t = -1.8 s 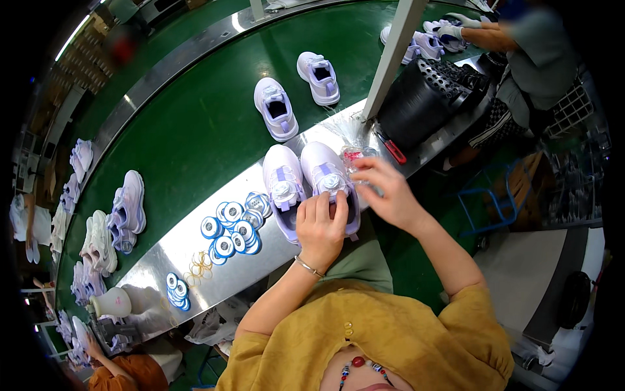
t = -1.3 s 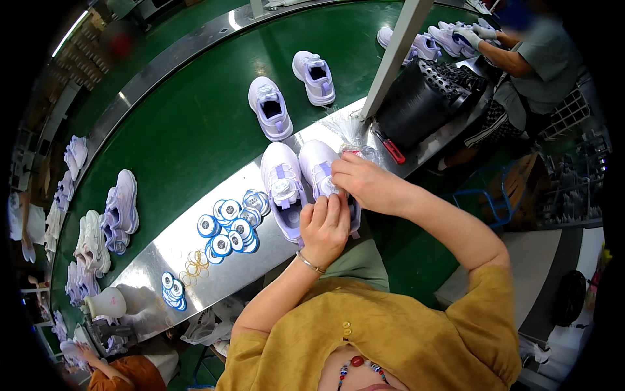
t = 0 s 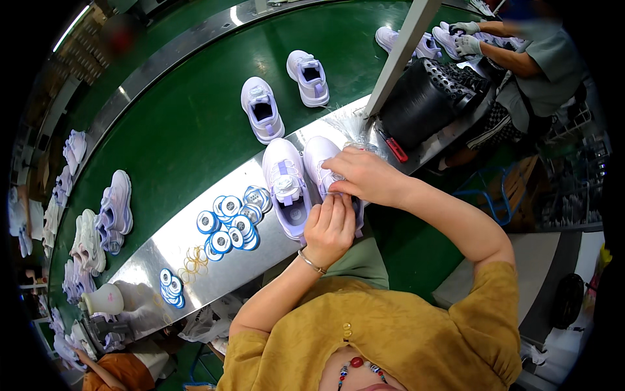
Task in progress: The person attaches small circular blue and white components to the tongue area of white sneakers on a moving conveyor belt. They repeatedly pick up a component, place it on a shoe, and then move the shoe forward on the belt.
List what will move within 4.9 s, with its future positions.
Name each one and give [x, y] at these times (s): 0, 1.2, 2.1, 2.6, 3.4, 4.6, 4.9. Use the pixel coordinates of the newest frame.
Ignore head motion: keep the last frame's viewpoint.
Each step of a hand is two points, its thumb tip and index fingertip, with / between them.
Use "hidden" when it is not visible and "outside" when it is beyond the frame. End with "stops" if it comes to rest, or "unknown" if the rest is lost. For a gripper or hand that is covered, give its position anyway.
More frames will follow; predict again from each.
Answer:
white and lilac sneaker: [287, 188] [287, 188] [287, 188] [287, 188] [302, 174] [134, 175] [134, 175]
white and lilac sneaker: [326, 178] [330, 175] [331, 173] [336, 171] [348, 172] [154, 156] [154, 156]
left hand: [345, 209]/[347, 194] [346, 206]/[348, 190] [347, 204]/[349, 190] [347, 201]/[350, 186] [324, 226]/[317, 206] [125, 204]/[117, 198] [226, 237]/[223, 230]
right hand: [341, 185]/[322, 169] [344, 187]/[325, 173] [347, 183]/[341, 173] [350, 179]/[346, 167] [370, 214]/[370, 195] [220, 123]/[219, 121] [396, 113]/[391, 112]

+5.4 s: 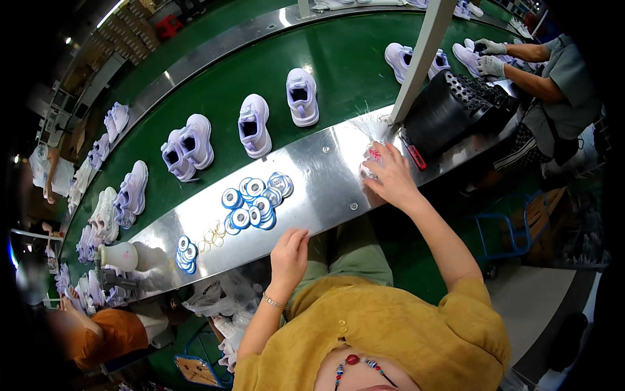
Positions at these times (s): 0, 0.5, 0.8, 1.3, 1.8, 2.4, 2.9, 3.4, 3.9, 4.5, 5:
clear bag of plastic tag fasteners: [376, 155] [383, 170] [385, 157] [343, 188] [344, 191] [314, 201] stops
thin clear plastic tag fastener: hidden hidden hidden [333, 125] [345, 118] hidden hidden hidden hidden [266, 209] [270, 240]
small round silver-blue tag: hidden hidden hidden hidden hidden hidden hidden [299, 179] [278, 206] [271, 207] [281, 219]
left hand: [304, 237]/[304, 232] [317, 217]/[320, 208] [391, 184]/[392, 161] [352, 209]/[349, 184] [356, 209]/[353, 186] [299, 219]/[295, 205] [264, 219]/[258, 209] [269, 215]/[265, 206] [274, 204]/[278, 199] [270, 212]/[271, 210] [267, 240]/[273, 242]
right hand: [372, 179]/[372, 167] [370, 122]/[370, 118] [360, 115]/[362, 115] [338, 124]/[338, 125] [355, 107]/[354, 111] [357, 155]/[357, 158] [281, 189]/[286, 180] [306, 177]/[310, 178] [291, 201]/[291, 185] [272, 214]/[265, 203] [274, 247]/[277, 240]

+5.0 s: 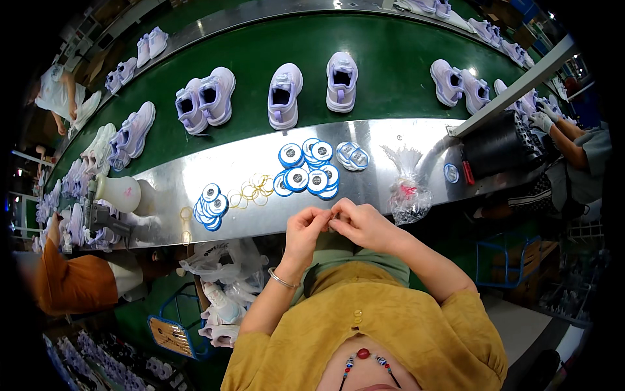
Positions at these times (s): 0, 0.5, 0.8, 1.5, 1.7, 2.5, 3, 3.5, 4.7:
thin clear plastic tag fastener: [329, 214] [342, 193] [345, 193] [333, 185] [322, 179] [287, 165] [260, 141] [255, 118] [236, 113]
small round silver-blue tag: [348, 195] [350, 209] [352, 209] [338, 195] [329, 191] hidden hidden hidden hidden
round blue and white tag: [296, 179] [296, 175] [298, 174] [306, 171] [303, 173] [285, 175] [279, 136] [274, 107] [239, 126]
left hand: [326, 213]/[331, 217] [321, 190]/[313, 173] [322, 187]/[310, 171] [309, 167]/[309, 164] [305, 168]/[305, 164] [282, 168]/[285, 160] [252, 141]/[256, 137] [245, 121]/[250, 121] [232, 115]/[235, 116]
right hand: [335, 222]/[337, 215] [349, 199]/[353, 202] [351, 199]/[355, 202] [338, 186]/[341, 190] [327, 180]/[332, 186] [291, 169]/[294, 169] [266, 147]/[270, 146] [271, 123]/[271, 120] [235, 108]/[236, 108]

